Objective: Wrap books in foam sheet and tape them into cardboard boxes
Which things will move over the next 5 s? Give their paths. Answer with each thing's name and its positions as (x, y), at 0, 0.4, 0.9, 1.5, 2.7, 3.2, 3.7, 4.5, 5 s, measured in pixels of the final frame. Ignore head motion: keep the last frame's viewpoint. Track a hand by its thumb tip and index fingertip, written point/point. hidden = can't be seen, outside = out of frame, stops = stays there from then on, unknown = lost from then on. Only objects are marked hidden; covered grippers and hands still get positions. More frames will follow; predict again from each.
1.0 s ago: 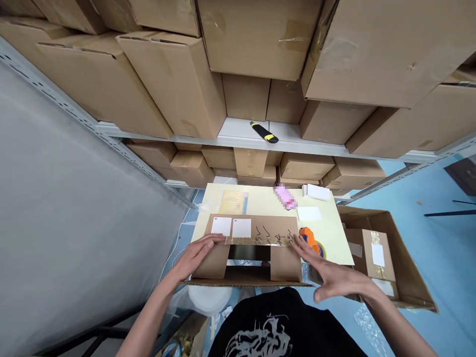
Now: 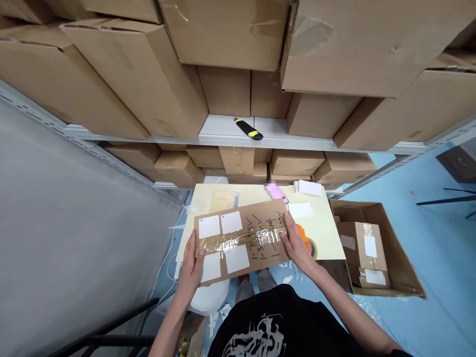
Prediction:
small cardboard box with white labels: (242, 241) (252, 253) (243, 237) (248, 234) (249, 232) (254, 231) (264, 241) stops
blue and orange tape dispenser: (306, 243) (306, 243) (306, 243) (306, 243) (342, 225) (308, 229) (251, 236) (247, 236) (240, 244)
left hand: (202, 248)/(193, 231) (213, 257)/(202, 240) (214, 240)/(200, 229) (220, 238)/(212, 222) (217, 238)/(213, 221) (218, 241)/(217, 227) (205, 242)/(222, 239) (218, 237)/(224, 241) (217, 236)/(223, 241)
right hand: (281, 232)/(284, 212) (298, 241)/(298, 221) (289, 225)/(292, 205) (304, 221)/(304, 206) (358, 239)/(343, 228) (322, 212)/(313, 218) (255, 220)/(258, 221) (252, 219)/(253, 216) (255, 251)/(242, 220)

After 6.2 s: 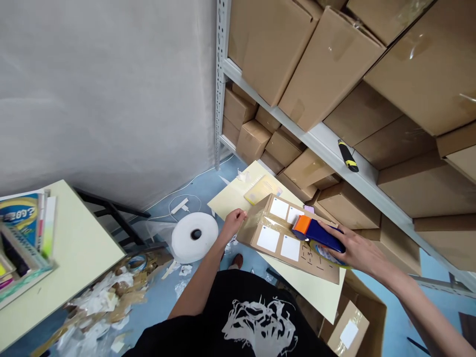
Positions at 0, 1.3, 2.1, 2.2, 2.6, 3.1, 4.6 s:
small cardboard box with white labels: (289, 241) (287, 253) (293, 254) (293, 254) (290, 254) (291, 249) (307, 252)
blue and orange tape dispenser: (318, 236) (360, 257) (379, 292) (369, 288) (347, 282) (336, 281) (335, 233)
left hand: (246, 212)/(245, 220) (267, 228)/(263, 211) (277, 229)/(270, 220) (278, 228)/(270, 222) (274, 227)/(269, 233) (277, 222)/(268, 227) (283, 210)/(284, 202)
right hand: (325, 246)/(319, 223) (362, 270)/(356, 243) (384, 303)/(377, 279) (376, 301)/(371, 278) (351, 292)/(350, 270) (337, 288)/(340, 264) (333, 234)/(329, 211)

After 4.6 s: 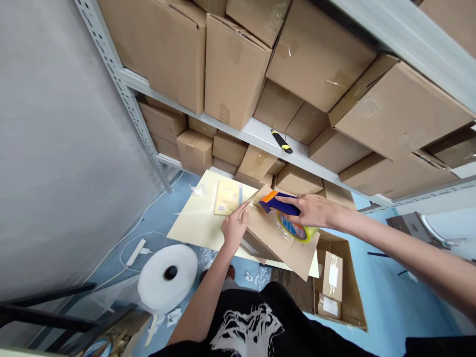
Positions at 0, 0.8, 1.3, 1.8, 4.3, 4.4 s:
small cardboard box with white labels: (279, 236) (278, 237) (277, 233) (277, 220) (264, 229) (270, 234)
blue and orange tape dispenser: (288, 213) (290, 211) (330, 236) (370, 261) (301, 254) (301, 254)
left hand: (245, 211)/(245, 203) (249, 209)/(248, 197) (260, 207)/(273, 200) (241, 205)/(256, 193) unknown
right hand: (286, 216)/(279, 197) (268, 216)/(276, 214) unknown

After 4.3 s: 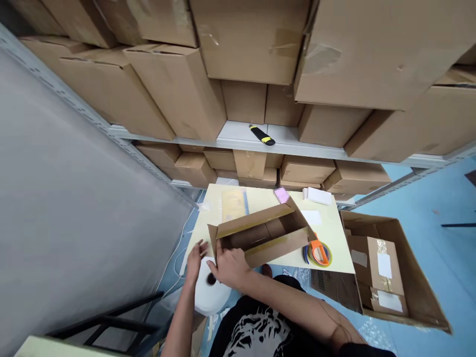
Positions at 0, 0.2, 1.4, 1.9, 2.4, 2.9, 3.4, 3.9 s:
yellow book wrapped in foam: (234, 204) (234, 204) (234, 204) (235, 206) (235, 198) (236, 188) (251, 191) (259, 244)
right hand: (210, 263)/(219, 241) (209, 274)/(219, 249) (253, 183)/(251, 180) (240, 198)/(243, 199) (235, 192)/(242, 182) (243, 180)/(234, 172) (259, 181)/(256, 177) (263, 231)/(258, 226)

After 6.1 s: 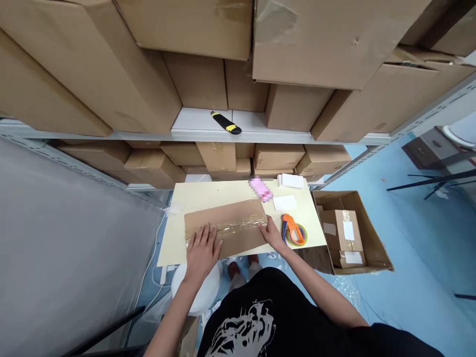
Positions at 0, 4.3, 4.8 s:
small cardboard box with white labels: (226, 228) (210, 253) (210, 253)
left hand: (220, 243)/(217, 228) (215, 226)/(221, 230) (215, 250)/(228, 251)

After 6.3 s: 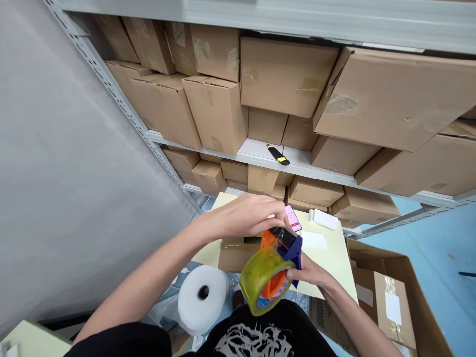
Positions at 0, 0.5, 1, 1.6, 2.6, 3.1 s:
blue and orange tape dispenser: (271, 270) (283, 275) (279, 229) (249, 239) (241, 241) (238, 243)
left hand: (285, 224)/(282, 228) (274, 220)/(265, 222) (225, 226)/(229, 230) (212, 240)/(214, 241) (224, 246)/(224, 247) (221, 241)/(229, 235)
right hand: (287, 276)/(269, 242) (289, 280)/(279, 242) (290, 238)/(281, 212) (263, 244)/(250, 226) (252, 245)/(242, 227) (250, 246)/(241, 229)

